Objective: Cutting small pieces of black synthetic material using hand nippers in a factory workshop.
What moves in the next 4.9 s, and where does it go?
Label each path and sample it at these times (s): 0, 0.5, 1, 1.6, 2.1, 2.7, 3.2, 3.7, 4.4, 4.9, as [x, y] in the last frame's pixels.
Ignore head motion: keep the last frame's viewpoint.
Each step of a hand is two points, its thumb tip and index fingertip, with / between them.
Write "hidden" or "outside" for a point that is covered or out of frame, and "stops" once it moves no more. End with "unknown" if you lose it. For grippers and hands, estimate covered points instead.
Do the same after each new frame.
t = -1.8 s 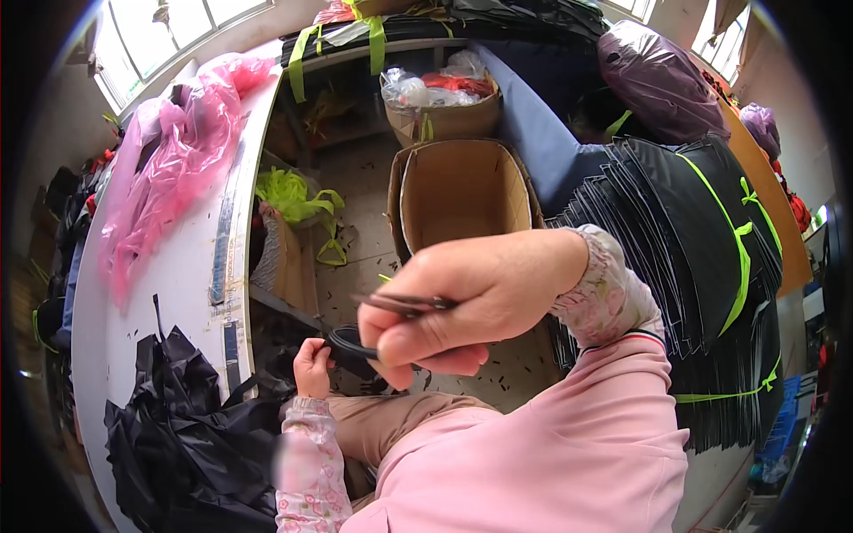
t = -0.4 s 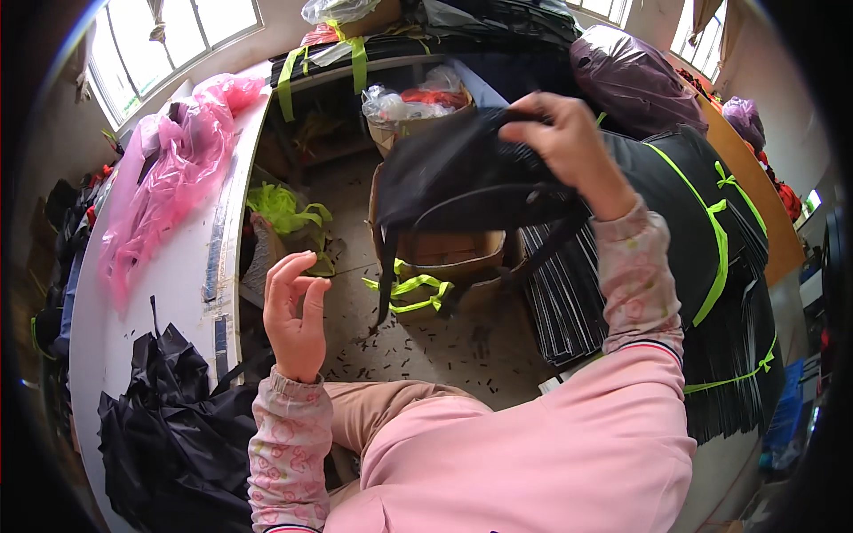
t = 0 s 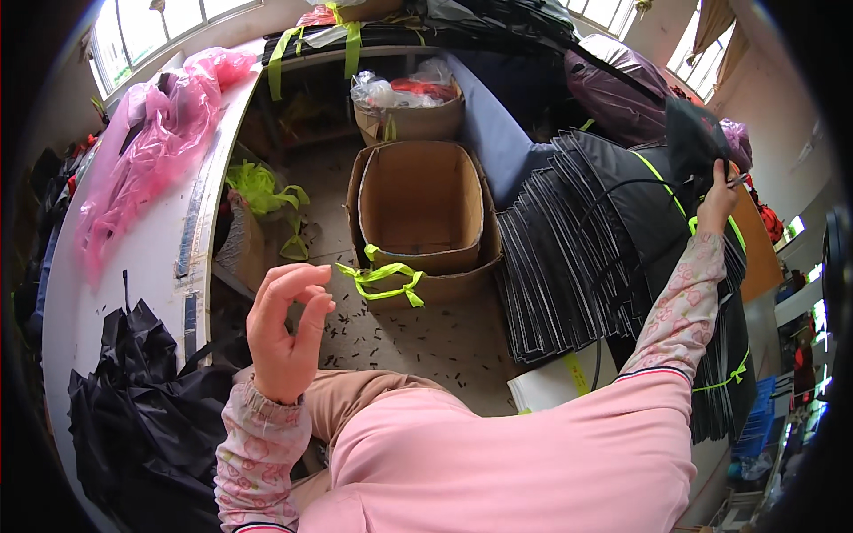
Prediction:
small metal thread nippers: [737, 180] hidden hidden hidden [208, 476] hidden hidden [132, 471] [269, 473] [243, 467]
black bag with straps: [690, 149] [677, 196] [676, 211] hidden hidden hidden hidden hidden hidden hidden
black synthetic fabric piece: hidden hidden hidden hidden hidden hidden hidden hidden [183, 504] outside
left hand: [323, 298]/[319, 272] outside outside outside/[270, 523] [340, 520]/[325, 514] outside [161, 525]/outside [181, 511]/[171, 521] [168, 486]/[152, 488] outside
right hand: [718, 160]/[720, 157] [691, 184]/[696, 189] [707, 168]/[712, 176] [237, 249]/[234, 254] [211, 490]/[214, 493] [145, 448]/[143, 450] [95, 466]/[84, 467] [134, 472]/[126, 476] [270, 486]/[275, 490] [238, 482]/[216, 477]

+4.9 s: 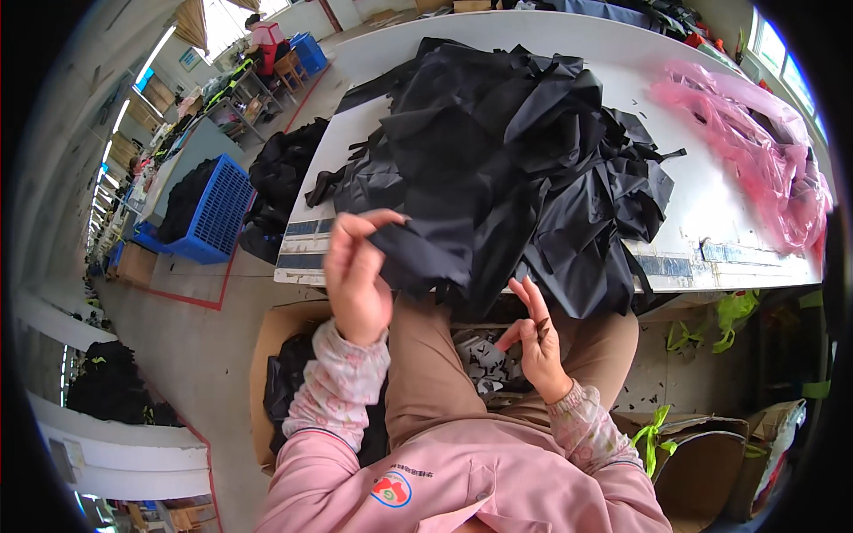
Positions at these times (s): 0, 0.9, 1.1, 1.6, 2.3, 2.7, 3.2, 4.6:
small metal thread nippers: [542, 329] [550, 357] [566, 346] [595, 327] [626, 324] [610, 342] [551, 343] [549, 339]
black synthetic fabric piece: [429, 251] [517, 355] [534, 319] [527, 326] [533, 307] [526, 316] [505, 342] [519, 360]
left hand: [378, 243]/[376, 233] [550, 354]/[549, 303] [528, 285]/[523, 265] [525, 342]/[530, 308] [500, 331]/[507, 305] [494, 330]/[500, 318] [496, 344]/[498, 302] [509, 360]/[514, 342]
right hand: [526, 317]/[527, 281] [554, 336]/[538, 325] [618, 303]/[609, 290] [564, 327]/[570, 310] [605, 311]/[606, 302] [596, 320]/[598, 312] [526, 340]/[534, 329] [525, 342]/[534, 336]

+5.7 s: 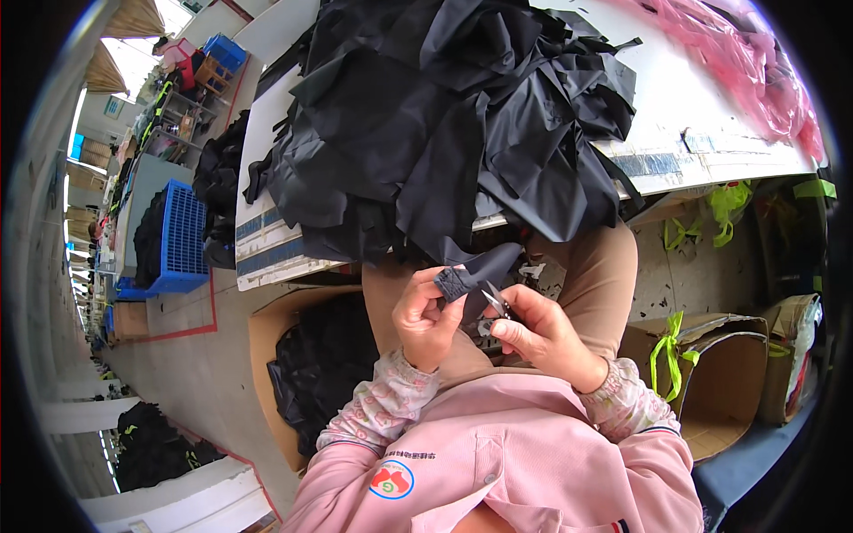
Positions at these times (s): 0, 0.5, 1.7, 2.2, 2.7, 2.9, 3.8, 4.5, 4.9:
small metal thread nippers: [498, 304] [487, 309] [486, 312] [485, 312] [485, 312] [485, 311] [502, 300] [510, 315] [515, 314]
black synthetic fabric piece: [477, 273] [478, 275] [474, 275] [472, 273] [471, 273] [474, 276] [483, 285] [494, 333] [496, 332]
left hand: [461, 298]/[459, 285] [471, 305]/[467, 292] [468, 307]/[462, 296] [465, 305]/[463, 296] [463, 307]/[457, 297] [472, 310]/[465, 300] [474, 315]/[471, 302] [477, 335]/[483, 321] [478, 334]/[482, 322]
right hand: [492, 326]/[493, 319] [473, 329]/[488, 319] [475, 331]/[492, 325] [473, 333]/[490, 323] [473, 333]/[492, 327] [472, 332]/[489, 321] [493, 322]/[507, 320] [506, 347]/[529, 319] [509, 347]/[531, 321]

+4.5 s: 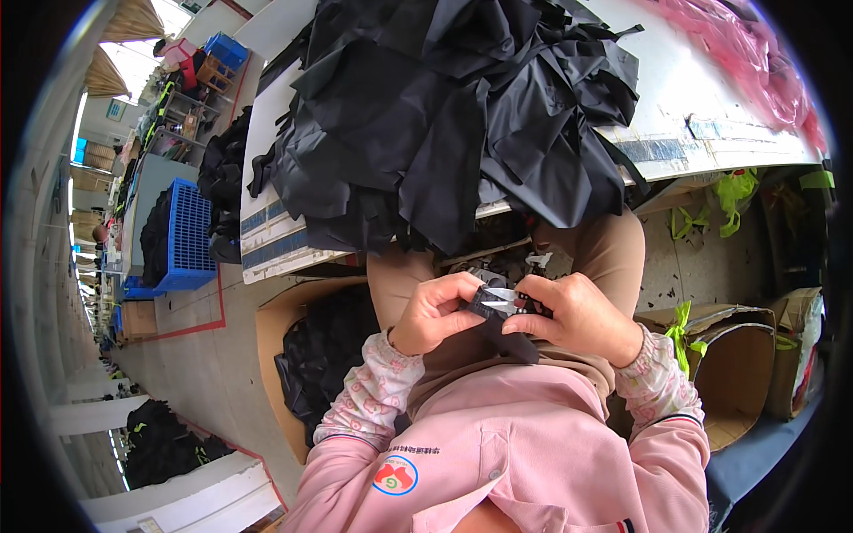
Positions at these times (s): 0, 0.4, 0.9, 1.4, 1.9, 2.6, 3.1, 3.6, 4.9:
small metal thread nippers: [514, 301] [519, 300] [515, 301] [519, 303] [522, 324] [513, 336] [511, 339] [515, 339] [514, 295]
black synthetic fabric piece: [498, 320] [500, 319] [500, 323] [503, 324] [498, 352] [497, 362] [499, 365] [500, 363] [495, 292]
left hand: [481, 322]/[487, 308] [482, 321]/[486, 308] [489, 326]/[494, 311] [490, 327]/[494, 318] [474, 345]/[482, 342] [474, 358]/[479, 357] [477, 363]/[481, 361] [474, 359]/[481, 357] [491, 302]/[497, 291]
right hand: [511, 333]/[534, 305] [514, 333]/[536, 307] [510, 329]/[535, 306] [516, 325]/[538, 310] [525, 352]/[537, 324] [518, 360]/[524, 333] [516, 367]/[520, 338] [520, 367]/[532, 338] [505, 319]/[534, 300]

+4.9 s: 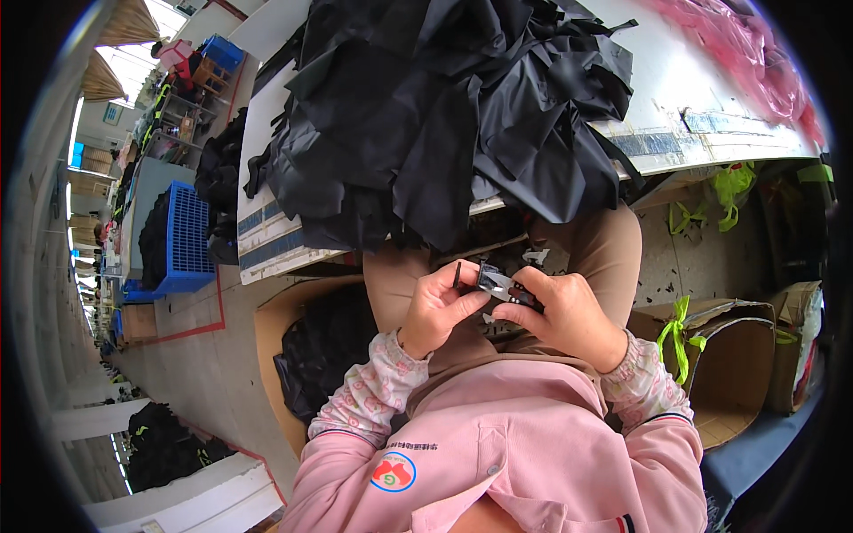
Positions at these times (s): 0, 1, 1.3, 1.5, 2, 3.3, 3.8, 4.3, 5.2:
small metal thread nippers: [508, 290] [506, 294] [540, 251] [534, 186] [496, 163] [562, 226] [564, 231] [595, 202] [613, 197]
black synthetic fabric piece: [489, 288] [493, 298] [431, 308] [340, 356] hidden hidden hidden hidden hidden
black synthetic fabric piece: [436, 173] [436, 173] [436, 173] [436, 173] [436, 173] [454, 284] [457, 287] [502, 287] [521, 271]
left hand: [485, 298]/[490, 287] [485, 300]/[491, 287] [383, 322]/[379, 315] [363, 404]/[356, 399] [362, 190]/[354, 179] [427, 273]/[432, 244] [443, 274]/[435, 254] [441, 282]/[430, 235] [487, 269]/[489, 236]
right hand: [499, 315]/[528, 296] [503, 314]/[529, 298] [533, 269]/[551, 256] [514, 194]/[530, 187] [472, 166]/[493, 171] [525, 257]/[519, 232] [519, 256]/[515, 226] [552, 203]/[566, 218] [580, 190]/[586, 203]

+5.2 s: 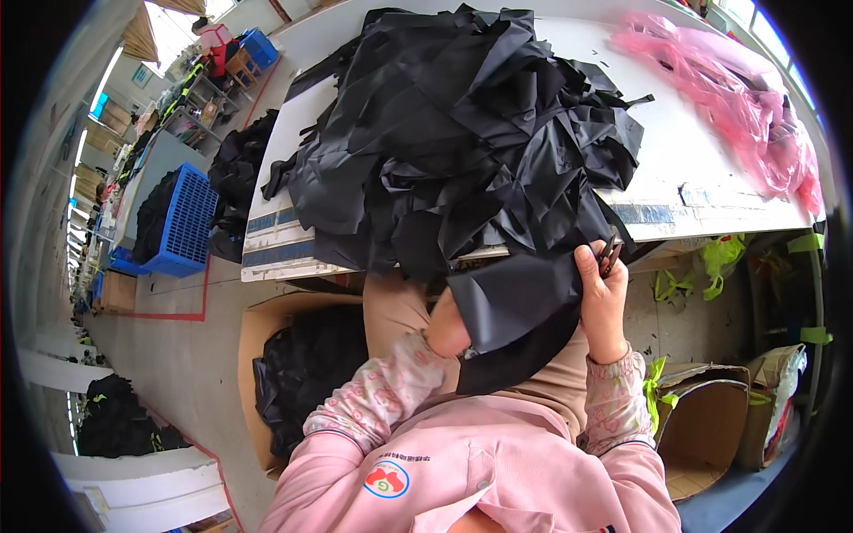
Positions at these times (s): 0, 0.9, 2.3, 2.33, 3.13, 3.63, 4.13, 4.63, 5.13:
small metal thread nippers: [608, 257] [589, 293] [580, 299] [578, 309] [532, 314] [531, 309] [555, 281] [533, 290] [493, 325]
black synthetic fabric piece: [517, 313] [495, 267] [503, 313] [504, 312] [486, 319] [496, 321] [494, 331] [485, 303] [468, 285]
left hand: [484, 309]/[491, 279] [455, 272]/[461, 251] [493, 315]/[495, 279] [492, 314]/[496, 282] [481, 310]/[488, 306] [495, 331]/[498, 305] [498, 327]/[505, 316] [478, 318]/[480, 306] [470, 315]/[467, 304]
right hand: [580, 248]/[583, 261] [563, 286]/[565, 298] [541, 294]/[547, 280] [541, 301]/[552, 280] [508, 319]/[517, 309] [509, 308]/[521, 307] [520, 308]/[526, 291] [520, 311]/[530, 297] [481, 339]/[500, 346]

